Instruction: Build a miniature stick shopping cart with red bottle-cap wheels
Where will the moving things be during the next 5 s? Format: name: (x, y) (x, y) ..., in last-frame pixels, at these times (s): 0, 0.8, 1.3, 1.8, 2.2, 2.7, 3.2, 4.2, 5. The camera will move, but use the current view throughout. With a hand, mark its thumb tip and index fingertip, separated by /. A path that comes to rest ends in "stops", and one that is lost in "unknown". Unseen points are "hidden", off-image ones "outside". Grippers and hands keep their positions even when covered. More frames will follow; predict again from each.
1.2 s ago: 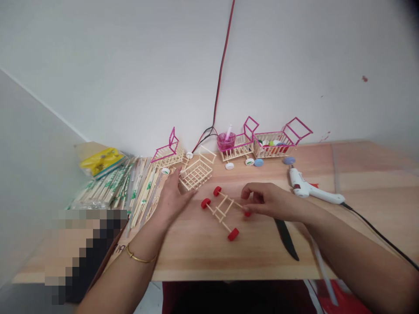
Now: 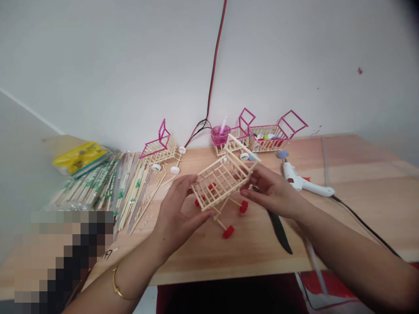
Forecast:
unpainted stick cart basket: (221, 181) (225, 207) (224, 189) (220, 195) (201, 194) (204, 195) (204, 194) (209, 198) (209, 198)
white hot glue gun: (299, 181) (299, 181) (299, 181) (299, 176) (290, 179) (304, 155) (263, 176) (260, 182) (262, 181)
left hand: (211, 211)/(201, 177) (197, 205)/(196, 172) (202, 172)/(225, 158) (208, 179)/(217, 160) (189, 183)/(204, 165) (198, 188)/(205, 164) (205, 190)/(195, 157) (215, 195)/(193, 157) (215, 197)/(194, 158)
right hand: (241, 192)/(237, 174) (259, 223)/(237, 184) (246, 218)/(249, 178) (298, 178)/(287, 161) (289, 188)/(286, 174) (302, 173)/(292, 155) (245, 189)/(246, 177) (243, 190)/(256, 191) (243, 189)/(258, 190)

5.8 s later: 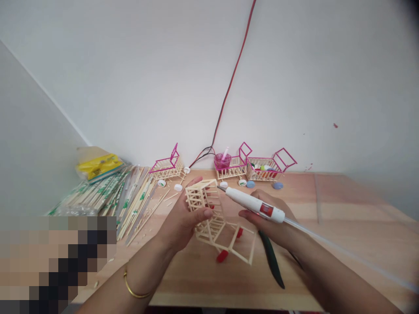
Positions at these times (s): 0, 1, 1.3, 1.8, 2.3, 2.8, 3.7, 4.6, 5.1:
unpainted stick cart basket: (208, 214) (210, 215) (213, 222) (212, 220) (226, 230) (235, 248) (223, 239) stops
white hot glue gun: (255, 205) (305, 209) (298, 215) (304, 220) stops
left hand: (214, 210)/(200, 177) (210, 209)/(211, 188) (212, 217)/(213, 190) (206, 216)/(208, 182) (191, 187)/(208, 187) (213, 212)/(219, 214) (216, 222)/(214, 219) (216, 219)/(214, 216) (214, 217)/(213, 215)
right hand: (240, 209)/(252, 212) (304, 226)/(311, 215) (308, 221)/(306, 212) (228, 196)/(230, 192) (232, 215)/(239, 211) (237, 229)/(241, 223) (226, 224)/(229, 221) stops

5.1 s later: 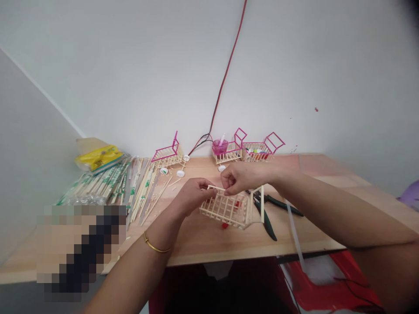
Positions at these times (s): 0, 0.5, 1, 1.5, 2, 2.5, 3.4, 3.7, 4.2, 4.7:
unpainted stick cart basket: (227, 207) (224, 190) (217, 175) (210, 169) (202, 169) (205, 178) (220, 182) stops
left hand: (218, 192)/(216, 191) (208, 169)/(207, 166) (218, 175)/(217, 171) (210, 172)/(212, 166) (190, 162)/(208, 167) (194, 164)/(214, 173) (208, 171)/(217, 172) (210, 173)/(219, 172) (206, 174)/(217, 173) (210, 174)/(219, 171)
right hand: (228, 195)/(230, 193) (227, 180)/(231, 177) (220, 168)/(228, 167) (237, 147)/(245, 160) (243, 162)/(249, 171) (245, 165)/(245, 168) (241, 170)/(239, 171) stops

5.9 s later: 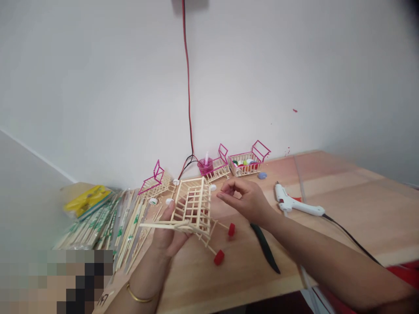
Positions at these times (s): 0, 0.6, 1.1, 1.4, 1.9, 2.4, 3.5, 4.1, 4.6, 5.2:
unpainted stick cart basket: (192, 208) (190, 197) (185, 191) (185, 191) (188, 189) (185, 196) stops
stick chassis with red wheels: (213, 234) (213, 234) (213, 234) (213, 234) (213, 234) (213, 234) (214, 231) (214, 237) (207, 238) (206, 244)
left hand: (176, 200)/(190, 200) (175, 199)/(187, 193) (181, 203)/(177, 189) (184, 204)/(174, 190) (163, 191)/(164, 196) (160, 190)/(168, 201) (216, 237)/(212, 220) (213, 240)/(218, 227) (194, 208)/(193, 203) (179, 205)/(180, 202)
right hand: (219, 192)/(223, 194) (228, 180)/(234, 194) (225, 181)/(235, 189) (202, 218)/(203, 171) (199, 197)/(200, 179) (196, 203)/(196, 185) (225, 233)/(230, 230) (225, 256)/(225, 253) (227, 254)/(226, 249) (227, 234)/(228, 235)

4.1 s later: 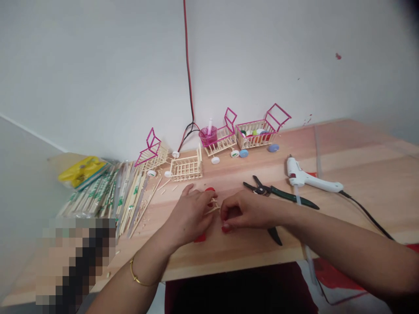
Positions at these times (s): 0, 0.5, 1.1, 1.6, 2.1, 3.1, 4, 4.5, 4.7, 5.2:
unpainted stick cart basket: (187, 167) (187, 167) (187, 168) (204, 169) (206, 192) (202, 204) stops
stick chassis with red wheels: (213, 210) (206, 211) (206, 216) stops
left hand: (213, 213)/(218, 201) (192, 182)/(191, 177) (177, 178)/(178, 176) (192, 182)/(192, 179) (195, 218)/(180, 174) (193, 228)/(187, 187) (192, 231)/(186, 185) (193, 234)/(183, 182) stops
right hand: (224, 229)/(225, 226) (227, 228)/(226, 222) (228, 209)/(229, 209) (226, 188)/(229, 152) (226, 208)/(221, 170) (223, 220)/(215, 184) (224, 222)/(214, 180) (226, 222)/(214, 173) (226, 224)/(212, 174) (236, 227)/(220, 177)

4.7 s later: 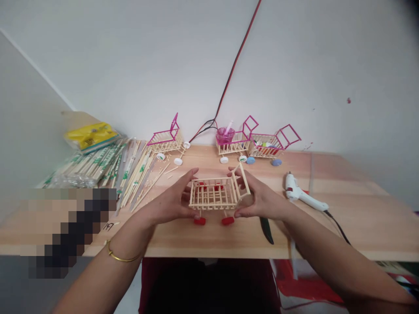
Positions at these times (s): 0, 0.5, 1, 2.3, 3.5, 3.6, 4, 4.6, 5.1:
unpainted stick cart basket: (213, 194) (213, 193) (214, 192) (209, 192) (198, 167) stops
white hot glue gun: (299, 194) (299, 194) (299, 194) hidden (255, 198) (255, 198) (255, 197) (256, 198) (265, 202)
left hand: (202, 217)/(197, 169) (201, 219)/(197, 168) (202, 216)/(198, 170) (206, 215)/(203, 170) (192, 182)/(185, 159) stops
right hand: (233, 214)/(229, 168) (244, 218)/(237, 172) (246, 215)/(242, 173) unknown

